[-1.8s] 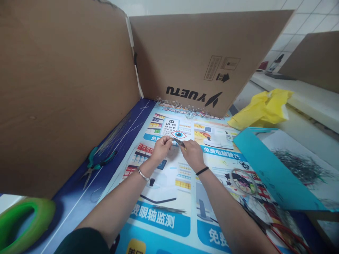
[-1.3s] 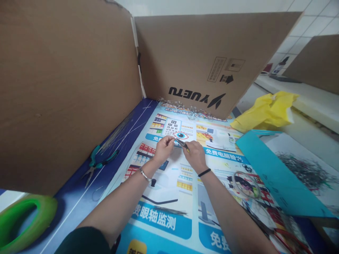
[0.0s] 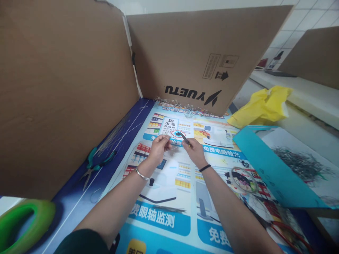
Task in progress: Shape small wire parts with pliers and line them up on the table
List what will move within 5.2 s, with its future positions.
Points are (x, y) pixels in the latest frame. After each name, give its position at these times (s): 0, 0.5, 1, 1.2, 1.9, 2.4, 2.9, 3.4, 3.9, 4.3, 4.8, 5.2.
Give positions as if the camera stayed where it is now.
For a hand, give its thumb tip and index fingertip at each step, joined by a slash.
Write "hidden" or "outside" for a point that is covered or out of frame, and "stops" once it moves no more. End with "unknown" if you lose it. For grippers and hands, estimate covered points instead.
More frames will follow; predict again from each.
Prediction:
thin silver wire piece: (174, 141) (175, 142) (177, 142) (177, 143) (180, 144) (180, 145) (178, 145) (173, 141) (171, 141) (173, 144) (176, 145) (180, 147)
left hand: (170, 137)/(169, 139) (170, 137)/(168, 139) (172, 138)/(169, 140) (172, 139)/(171, 141) (174, 141)/(171, 142) (174, 142)/(172, 143) (175, 142)/(172, 143) (171, 140)/(169, 141) (169, 140)/(168, 140) (173, 144)/(172, 143) stops

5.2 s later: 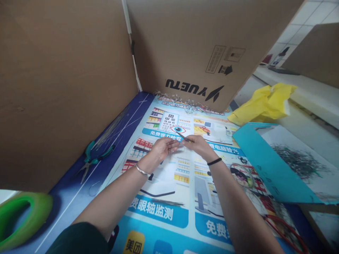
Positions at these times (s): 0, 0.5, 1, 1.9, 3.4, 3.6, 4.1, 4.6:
left hand: (173, 140)/(173, 139) (176, 142)/(176, 141) (177, 143)/(177, 143) (177, 143)/(177, 144) (177, 139)/(175, 138) (177, 138)/(175, 138) (182, 144)/(178, 142) (183, 148)/(176, 148)

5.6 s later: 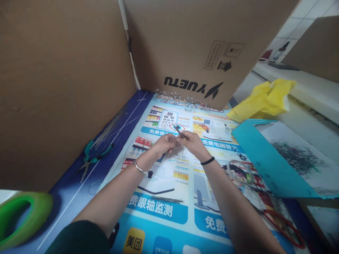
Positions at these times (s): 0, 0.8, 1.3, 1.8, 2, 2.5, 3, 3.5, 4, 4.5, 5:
thin silver wire piece: (176, 140) (170, 135) stops
left hand: (180, 145)/(175, 142) (172, 135)/(167, 134) stops

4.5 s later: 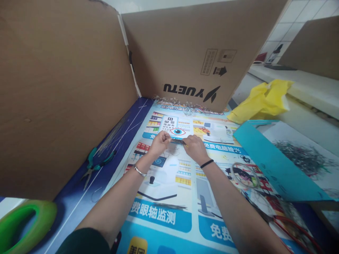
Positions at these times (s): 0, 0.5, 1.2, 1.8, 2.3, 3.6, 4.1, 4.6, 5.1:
small pliers with yellow handles: (180, 142) (181, 142) (181, 143) (185, 141) (172, 152) (183, 140) (181, 139) (183, 138) (179, 141)
thin silver wire piece: (171, 140) (171, 139) (171, 140) (163, 132) (152, 131) (167, 136) (171, 139) (174, 140) (172, 142)
left hand: (172, 140)/(169, 138) (172, 140)/(170, 138) (172, 141)/(170, 138) (163, 131)/(159, 130) (151, 125)/(147, 126) (167, 134)/(163, 133) (172, 140)/(168, 138) (168, 136)/(165, 134) (170, 139)/(167, 136)
right hand: (184, 144)/(183, 143) (185, 144)/(183, 142) (185, 144)/(183, 144) (184, 142)/(184, 141) (173, 155)/(177, 152) (187, 143)/(190, 144) (184, 142)/(187, 142) (182, 141)/(182, 144) (177, 145)/(180, 149)

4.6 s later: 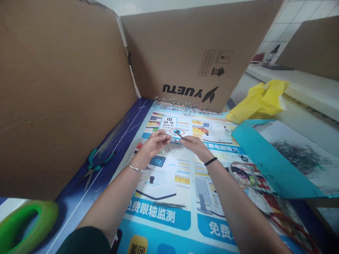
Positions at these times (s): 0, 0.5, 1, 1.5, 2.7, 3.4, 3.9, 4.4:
small pliers with yellow handles: (182, 138) (178, 141) (188, 135) (180, 141) stops
left hand: (167, 136)/(165, 135) (169, 139)/(167, 136) (172, 141)/(167, 140) stops

